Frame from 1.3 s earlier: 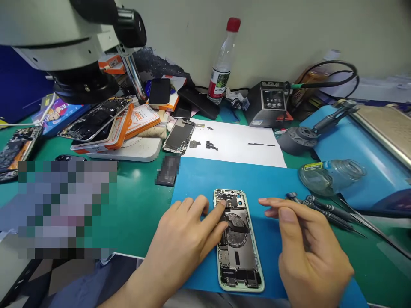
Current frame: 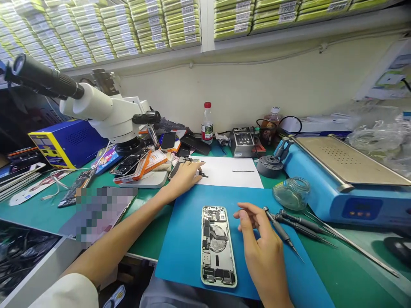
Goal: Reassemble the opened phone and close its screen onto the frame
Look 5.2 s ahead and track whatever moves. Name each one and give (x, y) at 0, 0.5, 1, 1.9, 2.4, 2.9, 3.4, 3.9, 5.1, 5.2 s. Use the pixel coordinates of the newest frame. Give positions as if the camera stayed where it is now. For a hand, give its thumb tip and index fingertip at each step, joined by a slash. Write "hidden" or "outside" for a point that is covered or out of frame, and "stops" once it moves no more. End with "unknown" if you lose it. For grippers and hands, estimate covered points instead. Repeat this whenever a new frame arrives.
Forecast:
opened phone frame: (218, 246) (218, 246) (218, 246) (218, 246) (218, 246) (218, 246) (218, 246) (218, 246) (226, 244) (226, 244)
small black camera module: (202, 172) (230, 209) (237, 212) (218, 215) (216, 216) (215, 215) (215, 214) (216, 216) hidden hidden
left hand: (206, 175)/(205, 165) (229, 219)/(231, 194) (230, 220)/(231, 199) (193, 205)/(200, 196) (194, 207)/(201, 199) (196, 208)/(203, 198) (200, 211)/(206, 204) (201, 212)/(208, 206) (207, 229)/(208, 222) (208, 226)/(208, 222)
right hand: (241, 211)/(237, 207) (236, 213)/(231, 212) (233, 213)/(231, 216) (228, 225)/(220, 214) (227, 223)/(219, 213) (224, 220)/(218, 213) (227, 224)/(221, 213) (231, 228)/(219, 217) (239, 262)/(226, 221) (234, 260)/(227, 220)

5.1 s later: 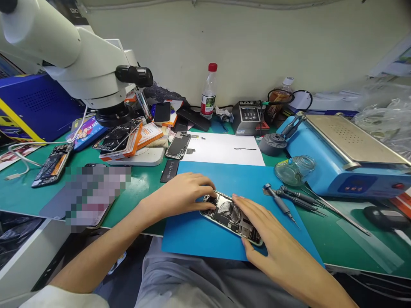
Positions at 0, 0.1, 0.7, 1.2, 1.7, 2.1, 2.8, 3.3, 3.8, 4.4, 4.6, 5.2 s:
opened phone frame: (232, 218) (232, 218) (221, 210) (215, 208) (215, 209) (216, 209) (219, 210) (219, 206) (220, 206) (220, 207) (220, 206) (222, 210)
left hand: (214, 206)/(215, 199) (215, 203)/(214, 199) (215, 197)/(212, 196) (215, 198)/(210, 196) (214, 197)/(210, 197) (214, 198)/(210, 198) (208, 195)/(210, 200) stops
right hand: (245, 234)/(235, 198) (241, 233)/(236, 198) (228, 219)/(216, 209) (221, 214)/(208, 208) (220, 216)/(209, 210) (227, 214)/(214, 207) (229, 216)/(215, 211) (223, 218)/(212, 214) (219, 222)/(212, 215) (228, 217)/(214, 213) (228, 218)/(213, 213) (236, 222)/(215, 212)

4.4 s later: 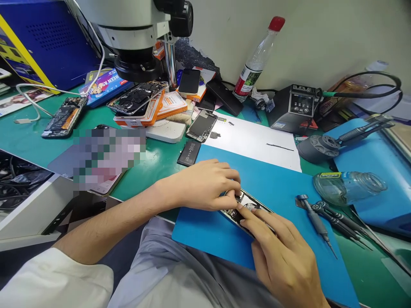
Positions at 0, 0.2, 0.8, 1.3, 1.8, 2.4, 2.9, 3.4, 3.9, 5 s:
opened phone frame: (247, 210) (247, 209) (248, 213) (261, 225) (262, 229) (231, 216) (243, 212) (237, 189) (236, 190) (233, 187)
gray precision screwdriver: (316, 222) (316, 222) (316, 222) (316, 222) (316, 222) (316, 222) (315, 221) (325, 221) (317, 218) (338, 232)
gray precision screwdriver: (340, 224) (340, 224) (340, 224) (340, 224) (340, 224) (340, 224) (340, 224) (340, 224) (340, 224) (331, 221)
left hand: (234, 192)/(233, 198) (235, 194)/(236, 197) (236, 192)/(238, 197) (240, 216)/(245, 207) (265, 261)/(248, 207) (242, 217)/(247, 183) (223, 218)/(279, 210) (227, 195)/(253, 173) (225, 195)/(248, 175) (232, 130)/(230, 121)
right hand: (258, 226)/(241, 216) (258, 226)/(240, 217) (268, 235)/(245, 217) (293, 231)/(287, 207) (271, 265)/(288, 228) (237, 274)/(277, 226) (340, 234)/(324, 221) (339, 229)/(331, 214) (327, 224)/(323, 211) (357, 217)/(337, 211)

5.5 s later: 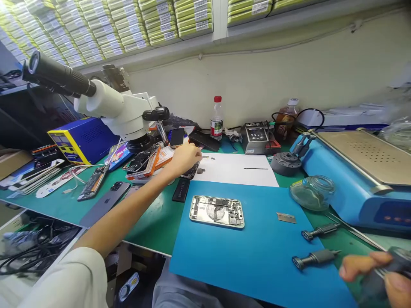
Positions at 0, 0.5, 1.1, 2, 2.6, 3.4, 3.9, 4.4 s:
flat black speaker module: (200, 170) (201, 170) (223, 181) (247, 199) (247, 200) (248, 193) (236, 182) (214, 192)
gray precision screwdriver: hidden hidden (335, 261) (347, 271) (347, 272) (345, 270) (343, 267) (306, 255)
left hand: (202, 158)/(200, 152) (202, 172)/(201, 165) (222, 185)/(220, 177) (247, 200)/(244, 193) (250, 199)/(246, 194) (253, 192)/(248, 188) (238, 185)/(236, 182) (219, 185)/(213, 191)

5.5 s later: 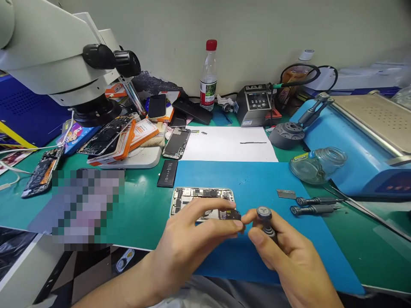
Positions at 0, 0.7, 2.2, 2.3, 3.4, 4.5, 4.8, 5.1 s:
flat black speaker module: (230, 215) (207, 208) (224, 212) (224, 211) (225, 211) (228, 213) stops
gray precision screwdriver: (266, 227) (281, 207) (284, 208) (284, 208) (285, 208) (319, 196) (285, 180) (276, 181)
left hand: (228, 229)/(243, 223) (223, 210)/(226, 203) (226, 213)/(223, 207) (226, 213)/(223, 208) (228, 220)/(228, 215) (212, 224)/(230, 211) (216, 224)/(232, 210) (220, 223)/(229, 212)
right hand: (249, 218)/(244, 218) (269, 197)/(257, 186) (283, 198)/(278, 177) (282, 198)/(277, 177) (280, 198)/(278, 177) (293, 195)/(305, 189) (271, 177)/(299, 162) (267, 179)/(285, 172)

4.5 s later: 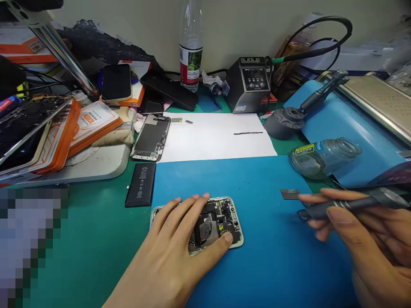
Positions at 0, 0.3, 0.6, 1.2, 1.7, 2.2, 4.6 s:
gray precision screwdriver: (350, 206) (311, 190) (295, 189) (292, 190) (252, 223) (248, 221) hidden
left hand: (210, 250)/(234, 232) (214, 248)/(235, 229) (219, 247)/(231, 231) (222, 248)/(231, 237) (220, 254)/(231, 236) (217, 249)/(229, 234) (206, 242)/(229, 229)
right hand: (318, 207)/(323, 192) (294, 188)/(326, 162) (285, 188)/(305, 175) (284, 190)/(300, 172) (259, 212)/(254, 178) (245, 214)/(252, 178) unknown

